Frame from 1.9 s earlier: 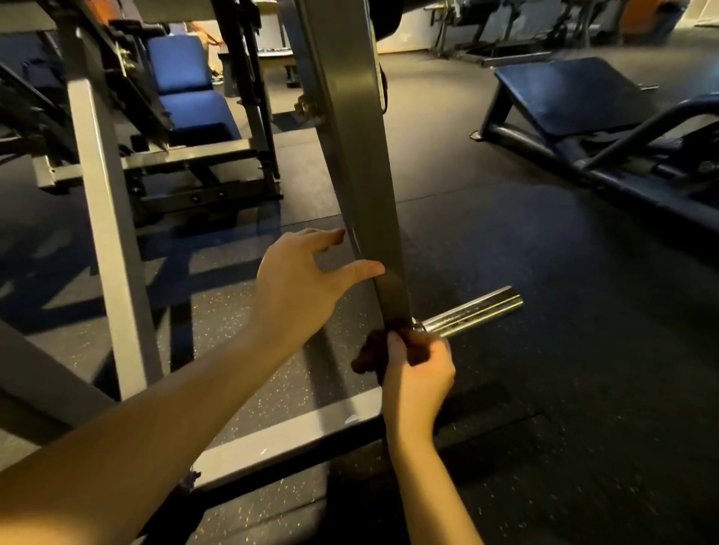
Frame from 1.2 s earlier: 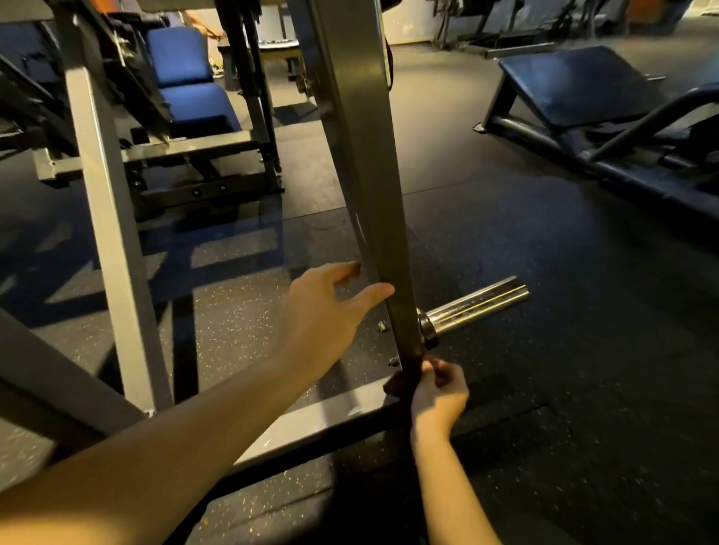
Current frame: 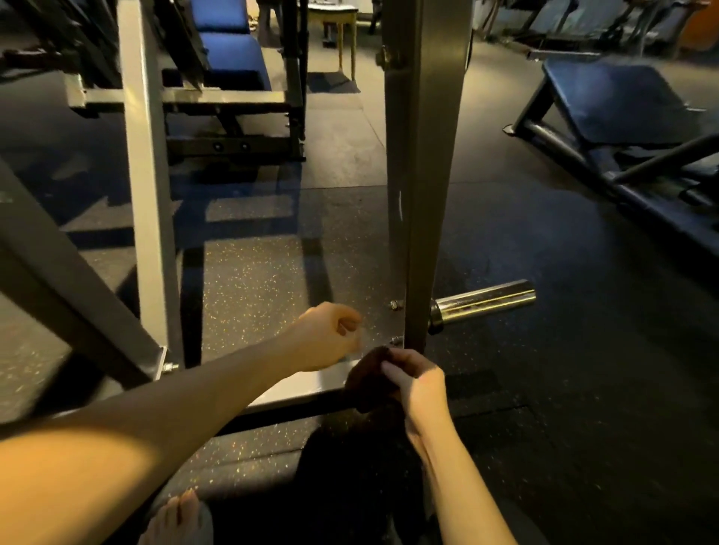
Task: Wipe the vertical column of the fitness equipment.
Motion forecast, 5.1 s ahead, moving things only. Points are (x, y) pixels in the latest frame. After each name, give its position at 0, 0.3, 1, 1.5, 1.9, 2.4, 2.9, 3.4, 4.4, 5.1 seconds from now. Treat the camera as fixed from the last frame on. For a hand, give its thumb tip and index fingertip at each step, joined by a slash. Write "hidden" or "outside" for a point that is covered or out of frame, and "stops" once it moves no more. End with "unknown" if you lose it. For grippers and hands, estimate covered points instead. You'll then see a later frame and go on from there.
dark red cloth: (372, 378) (362, 373) (370, 333) (381, 326) (388, 295) (390, 280) (394, 279) (391, 217) (389, 238) (387, 179)
left hand: (363, 339)/(363, 316) (365, 354)/(362, 349) (369, 326)/(364, 324) (374, 313)/(375, 309) (384, 281)/(386, 274) (385, 261)/(386, 256) (387, 256)/(390, 252) (380, 188)/(382, 181) (383, 219)/(383, 212) (379, 152)/(376, 140)
right hand: (382, 367)/(383, 351) (387, 347)/(380, 337) (427, 331)/(442, 307) (420, 313)/(434, 293) (415, 303)/(427, 288) (422, 252)/(425, 262) (430, 247)/(424, 264) (442, 210)/(431, 229) (442, 221)/(435, 227) (440, 189)/(428, 175)

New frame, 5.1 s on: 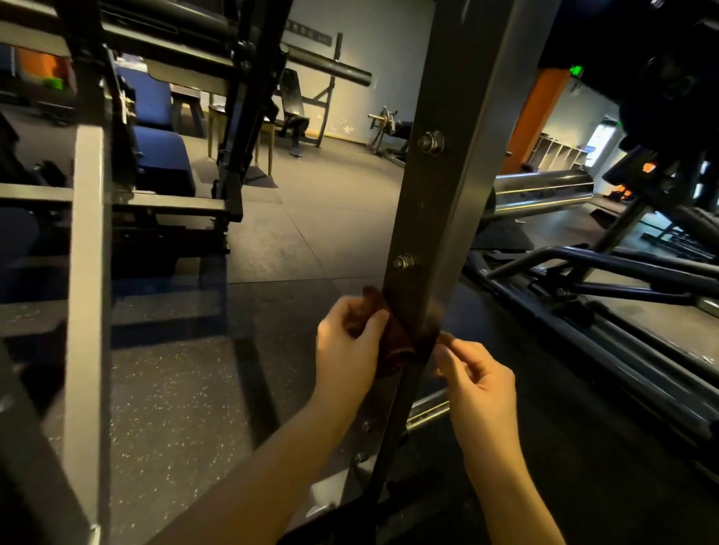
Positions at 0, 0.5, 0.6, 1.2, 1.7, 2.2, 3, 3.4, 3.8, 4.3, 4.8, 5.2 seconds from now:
dark red cloth: (391, 335) (382, 227) (396, 226) (419, 253) (409, 212) (399, 188) outside outside outside outside outside outside
left hand: (383, 313)/(380, 303) (380, 207)/(380, 194) (396, 209)/(396, 192) (424, 249)/(428, 233) (407, 186)/(412, 172) (398, 139)/(398, 129) (461, 22)/outside outside outside outside outside outside
right hand: (438, 348)/(429, 337) (481, 221)/(517, 171) (480, 207)/(512, 162) (467, 219)/(462, 192) (463, 225)/(468, 184) (506, 145)/(494, 126) (515, 83)/(500, 63) (508, 97)/(508, 55) (534, 28)/(533, 24) (513, 59)/(529, 36) (504, 60)/(517, 33) (540, 25)/(576, 4)

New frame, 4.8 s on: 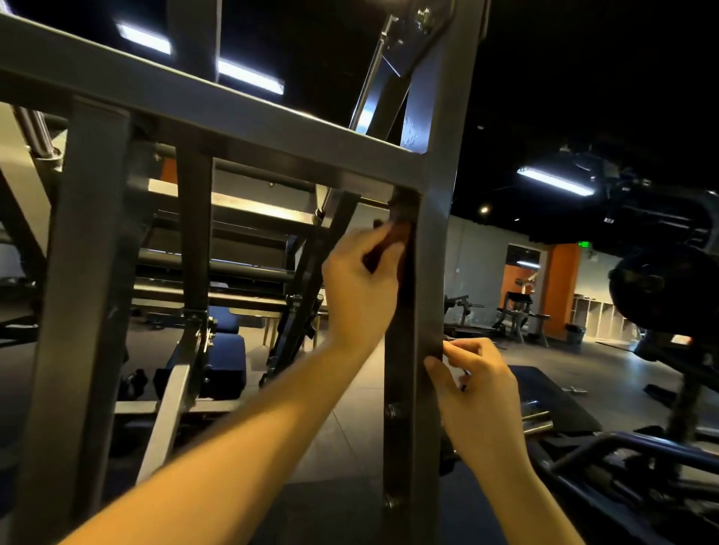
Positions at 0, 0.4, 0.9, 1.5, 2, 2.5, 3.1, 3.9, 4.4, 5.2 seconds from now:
dark red cloth: (393, 249) (393, 302) (375, 405) outside outside outside outside outside outside outside
left hand: (398, 251)/(398, 233) (397, 284)/(399, 264) (382, 369)/(387, 351) outside outside outside outside outside outside outside
right hand: (426, 364)/(431, 349) (433, 357)/(437, 364) (431, 386)/(439, 346) outside outside outside outside outside outside outside

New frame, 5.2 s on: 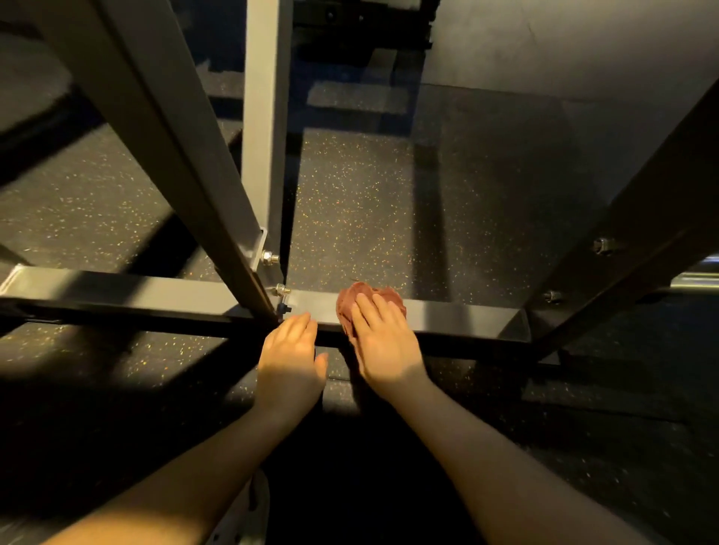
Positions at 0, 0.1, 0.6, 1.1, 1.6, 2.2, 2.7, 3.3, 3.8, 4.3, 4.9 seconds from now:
dark red cloth: (365, 306) (404, 306) (344, 304) (356, 306) (366, 310) (284, 320) (286, 290) (255, 223) (187, 117) outside (178, 128)
left hand: (322, 359)/(310, 324) (321, 358)/(311, 319) (313, 358)/(300, 321) (270, 309)/(263, 318) (263, 284)/(235, 274) (242, 260)/(216, 238) (217, 219)/(199, 206) (215, 210)/(200, 201) (111, 94)/(124, 112) outside outside
right hand: (357, 346)/(360, 312) (395, 338)/(400, 309) (348, 337)/(340, 311) (349, 343)/(349, 331) (363, 349)/(363, 331) (289, 307)/(278, 308) (279, 260)/(278, 256) (250, 180)/(242, 163) (188, 66)/(181, 49) outside (186, 45)/(150, 56)

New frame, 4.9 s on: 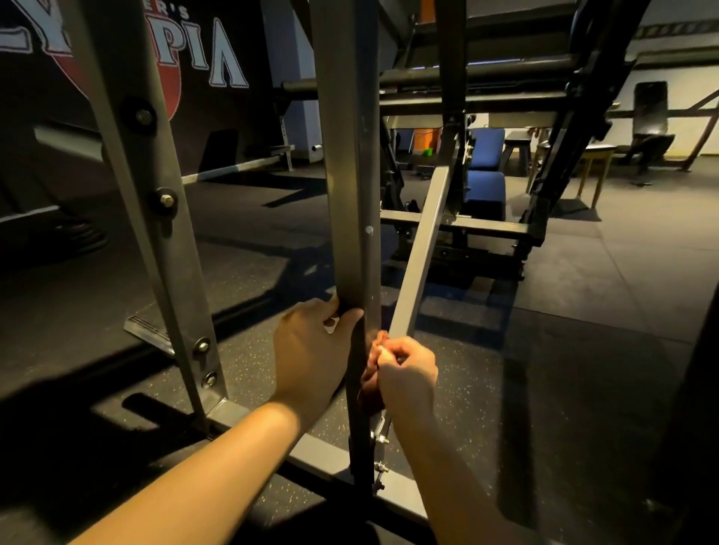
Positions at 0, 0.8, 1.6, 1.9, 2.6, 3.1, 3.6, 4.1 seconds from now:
dark red cloth: (374, 376) (372, 302) (366, 265) (357, 250) (360, 177) (371, 150) (373, 139) (358, 51)
left hand: (356, 307)/(352, 310) (344, 219)/(345, 227) (339, 212)/(344, 223) (339, 214)/(342, 226) (334, 145)/(343, 145) (334, 144)/(345, 140) (319, 73)/(327, 82) outside
right hand: (385, 345)/(373, 351) (387, 274)/(372, 285) (380, 235)/(370, 228) (378, 217)/(367, 209) (378, 138)/(364, 123) (389, 114)/(375, 101) (385, 99)/(371, 82) outside

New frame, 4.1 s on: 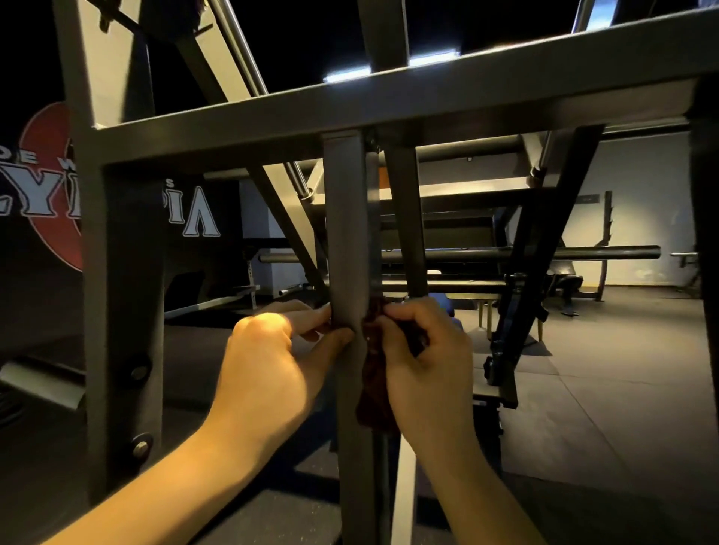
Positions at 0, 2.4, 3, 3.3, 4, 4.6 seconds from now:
dark red cloth: (376, 376) (443, 170) (477, 167) (368, 183) (370, 271) (347, 280)
left hand: (348, 334)/(348, 313) (417, 156)/(388, 114) (351, 158)/(337, 108) (276, 156)/(268, 96) (355, 269)/(347, 237) (301, 272)/(301, 223)
right hand: (383, 322)/(376, 317) (462, 150)/(460, 148) (512, 136)/(548, 111) (372, 162)/(403, 143) (369, 270)/(372, 235) (365, 251)/(372, 238)

